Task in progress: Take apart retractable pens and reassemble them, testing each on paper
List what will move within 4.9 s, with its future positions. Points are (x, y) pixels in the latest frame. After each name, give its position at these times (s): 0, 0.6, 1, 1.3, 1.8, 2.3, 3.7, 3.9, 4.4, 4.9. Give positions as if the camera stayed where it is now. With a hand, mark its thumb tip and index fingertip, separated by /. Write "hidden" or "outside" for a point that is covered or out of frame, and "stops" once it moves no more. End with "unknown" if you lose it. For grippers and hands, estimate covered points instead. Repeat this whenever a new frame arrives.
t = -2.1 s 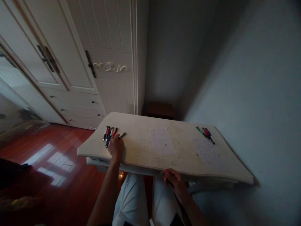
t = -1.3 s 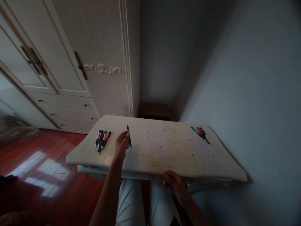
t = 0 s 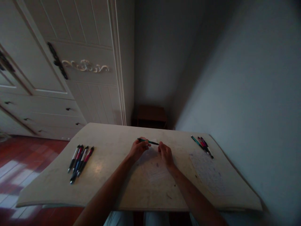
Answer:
left hand: (147, 142)/(145, 140) (149, 144)/(148, 140) (148, 142)/(146, 142) (149, 142)/(147, 143) (147, 140)/(146, 141) (145, 139)/(141, 150) (141, 139)/(139, 145) (140, 139)/(138, 144) (137, 135)/(135, 143) (139, 136)/(137, 144)
right hand: (161, 142)/(160, 152) (161, 143)/(162, 151) (160, 144)/(159, 150) (161, 143)/(160, 149) (161, 143)/(160, 151) (161, 144)/(160, 152) (161, 143)/(160, 150) (159, 146)/(158, 150) (155, 147)/(155, 143) (158, 144)/(158, 148)

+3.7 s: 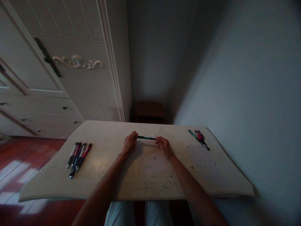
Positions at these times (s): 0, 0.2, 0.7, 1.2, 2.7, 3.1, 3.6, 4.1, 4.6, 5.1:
left hand: (138, 134)/(136, 139) (137, 134)/(136, 139) (133, 130)/(133, 138) (136, 131)/(134, 139) (138, 132)/(138, 137) (138, 132)/(139, 136) (139, 133)/(139, 136) (136, 132)/(136, 133) (135, 135)/(137, 135) (135, 133)/(136, 133)
right hand: (157, 137)/(157, 144) (156, 140)/(155, 144) (151, 141)/(152, 138) (155, 138)/(155, 142) (155, 140)/(154, 135) (156, 137)/(156, 137) (156, 138)/(154, 136) (159, 138)/(159, 136) (162, 138)/(161, 137) (162, 138)/(161, 136)

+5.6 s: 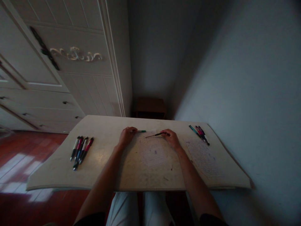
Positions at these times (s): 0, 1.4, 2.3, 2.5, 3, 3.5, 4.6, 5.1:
black pen grip with ink refill: (158, 134) (157, 136) (157, 134) (157, 134) (157, 137) (158, 132) (151, 135) (152, 136)
left hand: (137, 131)/(138, 130) (146, 137)/(147, 138) (144, 135)/(145, 135) (144, 135)/(145, 135) (144, 135)/(145, 135) (141, 133)/(142, 133) (150, 138)/(150, 135) (150, 138)/(150, 136)
right hand: (162, 134)/(161, 133) (161, 136)/(158, 136) (161, 134)/(160, 133) (161, 134)/(160, 133) (160, 136)/(158, 135) (162, 133)/(160, 132) (156, 134)/(154, 137) (156, 134)/(155, 139)

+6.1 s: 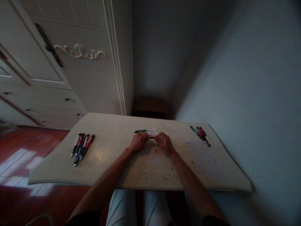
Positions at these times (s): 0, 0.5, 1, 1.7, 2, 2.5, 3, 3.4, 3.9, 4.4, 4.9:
left hand: (147, 137)/(148, 139) (152, 137)/(151, 132) (151, 136)/(150, 139) (149, 131)/(145, 139) (148, 130)/(147, 139) (150, 136)/(152, 135) (149, 132)/(147, 140) (148, 131)/(147, 138) (148, 131)/(146, 138) (149, 132)/(148, 136) (150, 137)/(151, 135)
right hand: (155, 137)/(155, 142) (160, 129)/(160, 136) (159, 131)/(159, 139) (158, 135)/(158, 141) (157, 133)/(157, 139) (158, 131)/(159, 140) (157, 133)/(156, 139) (155, 134)/(155, 132) (155, 135)/(156, 131) (156, 133)/(157, 132) (159, 134)/(156, 134)

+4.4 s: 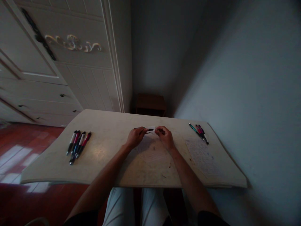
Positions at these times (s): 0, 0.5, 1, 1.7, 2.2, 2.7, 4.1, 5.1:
green pen barrel: (138, 128) (138, 128) (138, 128) (138, 128) (140, 129) (133, 124) (138, 129) (134, 132)
black pen grip with ink refill: (150, 130) (148, 134) (146, 134) stops
left hand: (147, 130)/(147, 134) (148, 135)/(149, 133) (143, 127)/(145, 127) (134, 125)/(137, 122) (139, 130)/(144, 129) (134, 125)/(136, 120) (140, 132)/(144, 132) (137, 131)/(138, 133)
right hand: (155, 131)/(156, 130) (158, 132)/(155, 132) (160, 128)/(158, 128) (172, 122)/(171, 133) (168, 124)/(169, 134) (168, 124)/(169, 134) (153, 132)/(152, 127) (148, 136)/(148, 132)

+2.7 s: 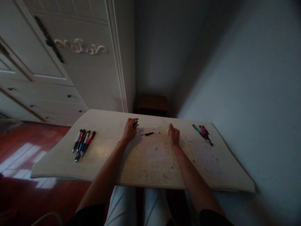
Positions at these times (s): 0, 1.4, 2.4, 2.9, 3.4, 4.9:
green pen barrel: (135, 124) (140, 129) (136, 131) (128, 133) (129, 136) (128, 138)
black pen grip with ink refill: (149, 134) (149, 134) (148, 135) (148, 135) (146, 136) (143, 131)
left hand: (136, 125)/(139, 120) (143, 132)/(147, 131) (140, 131)/(140, 133) (132, 133)/(133, 134) (133, 136)/(136, 135) (131, 137)/(136, 135)
right hand: (170, 124)/(172, 135) (155, 132)/(155, 127) (151, 136)/(150, 132) (151, 136)/(150, 133) (148, 138)/(146, 133) (146, 131)/(146, 131)

